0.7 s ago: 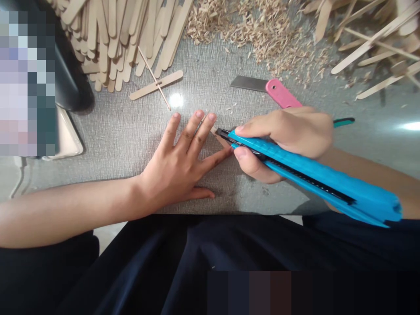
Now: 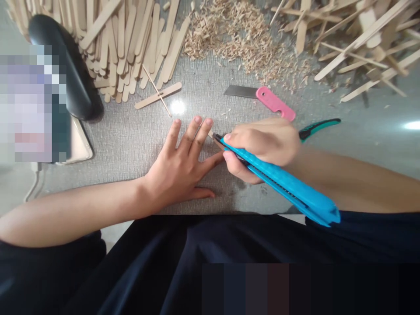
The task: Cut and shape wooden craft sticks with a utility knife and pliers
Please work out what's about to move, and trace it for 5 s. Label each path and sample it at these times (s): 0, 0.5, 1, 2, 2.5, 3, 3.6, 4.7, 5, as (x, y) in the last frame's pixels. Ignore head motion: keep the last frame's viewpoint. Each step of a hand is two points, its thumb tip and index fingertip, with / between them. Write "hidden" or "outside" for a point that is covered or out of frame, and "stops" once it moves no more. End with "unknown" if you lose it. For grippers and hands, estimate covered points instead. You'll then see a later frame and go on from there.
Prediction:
blue utility knife: (278, 179) (296, 173) (301, 168) (276, 180) (303, 176) (305, 164) (296, 170) (307, 169) (310, 168)
left hand: (209, 189)/(229, 146) (209, 190)/(231, 141) (211, 191)/(233, 141) (209, 192)/(228, 142) (210, 194)/(237, 139) stops
right hand: (225, 153)/(230, 154) (237, 152)/(238, 143) (235, 145)/(233, 142) (227, 151)/(228, 154) (224, 152)/(240, 148) (229, 147)/(253, 144) (228, 153)/(231, 144) unknown

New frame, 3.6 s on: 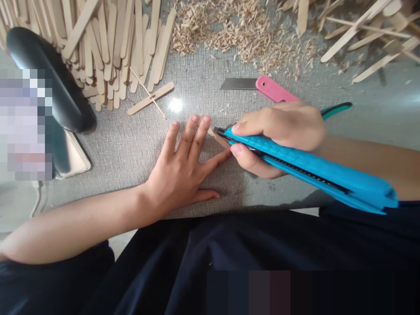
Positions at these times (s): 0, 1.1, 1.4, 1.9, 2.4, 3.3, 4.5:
blue utility knife: (305, 165) (317, 164) (320, 164) (313, 163) (307, 177) hidden (299, 149)
wooden craft stick: (214, 135) (213, 134) (214, 134) (213, 134) (213, 137) (207, 126) (209, 126)
left hand: (216, 191)/(235, 140) (214, 190)/(236, 139) (214, 192)/(236, 138) (217, 192)/(234, 138) (216, 191)/(233, 141) (212, 191)/(229, 132) (217, 188)/(227, 131)

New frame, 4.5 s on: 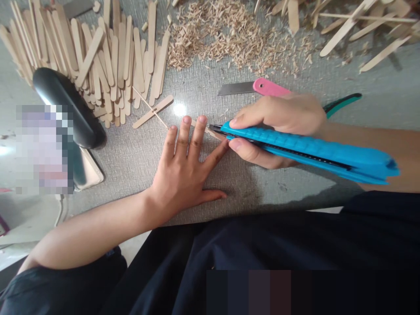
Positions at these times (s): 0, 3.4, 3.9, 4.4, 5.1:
blue utility knife: (304, 149) (307, 152) hidden hidden (320, 147)

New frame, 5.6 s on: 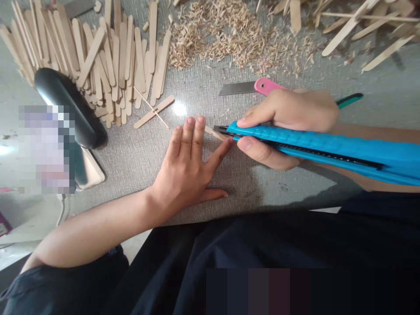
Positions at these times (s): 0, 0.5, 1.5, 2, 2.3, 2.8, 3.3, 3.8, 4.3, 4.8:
blue utility knife: (322, 148) (320, 147) (333, 110) (367, 83) (372, 82) (360, 104) (339, 114) (327, 124) (315, 141) (313, 131)
wooden craft stick: (211, 131) (211, 131) (210, 129) (220, 135) (221, 135) (211, 134) (206, 135) (211, 131) (212, 141) (213, 142)
left hand: (221, 193)/(235, 131) (222, 193)/(233, 134) (217, 190)/(228, 133) (217, 189)/(236, 143) (216, 189)/(238, 144) (221, 188)/(230, 139) (225, 189)/(228, 139) (231, 179)/(214, 157) (208, 149)/(214, 124) (207, 153)/(218, 123)
right hand: (236, 156)/(256, 140) (229, 142)/(243, 136) (241, 153)/(212, 127) (213, 143)/(228, 132) (219, 136)/(231, 131) (238, 134)/(236, 119) (234, 137)/(229, 134) (234, 139)/(225, 129) (231, 151)/(222, 141) (231, 148)/(220, 143)

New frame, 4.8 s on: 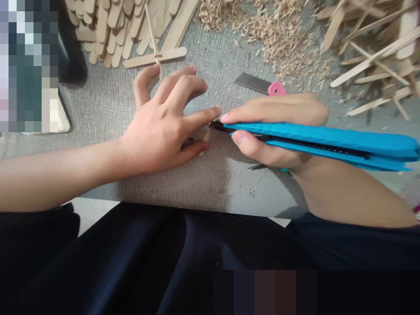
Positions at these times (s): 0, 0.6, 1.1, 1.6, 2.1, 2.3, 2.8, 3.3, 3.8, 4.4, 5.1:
left hand: (199, 139)/(222, 111) (202, 141)/(220, 111) (200, 142)/(220, 112) (201, 143)/(219, 113) (201, 146)/(221, 111) (200, 144)/(212, 114) (200, 146)/(220, 111) (199, 150)/(216, 111) (202, 150)/(220, 110) (200, 155)/(220, 110) (200, 147)/(218, 111)
right hand: (229, 138)/(221, 128) (194, 155)/(184, 127) (245, 179)/(213, 144) (229, 143)/(213, 137) (235, 144)/(222, 137) (235, 142)/(219, 136) (236, 140)/(217, 134) (224, 148)/(213, 146) (239, 142)/(223, 140) (235, 137)/(218, 138) (226, 145)/(215, 148)

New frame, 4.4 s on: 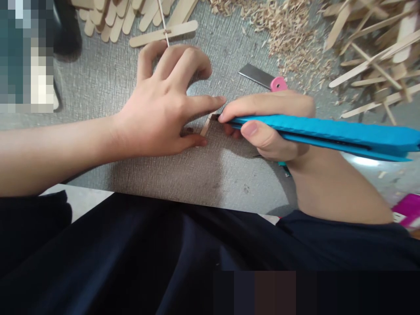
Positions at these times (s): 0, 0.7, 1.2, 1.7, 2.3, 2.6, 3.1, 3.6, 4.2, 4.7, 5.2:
blue utility knife: (319, 132) (312, 150) (396, 155) (294, 105) (246, 81) stops
wooden craft stick: (208, 122) (206, 124) (208, 116) (206, 172) (212, 177) (215, 166) (221, 113) (233, 82) (224, 96) (227, 107) (223, 113)
green-handled pliers: (283, 164) (283, 164) (283, 164) (283, 164) (283, 164) (283, 164) (303, 164) hidden (272, 175) (254, 169) (248, 173)
left hand: (198, 149)/(221, 101) (198, 140)/(219, 102) (203, 138)/(209, 99) (192, 146)/(187, 151) (198, 164)/(193, 166) (202, 163)/(195, 162) (201, 121)/(197, 126) (217, 100)/(208, 107) (208, 145)/(195, 118) (211, 142)/(199, 121) (217, 142)/(207, 122)
right hand: (237, 125)/(218, 128) (227, 133)/(215, 138) (296, 112)/(267, 83) unknown

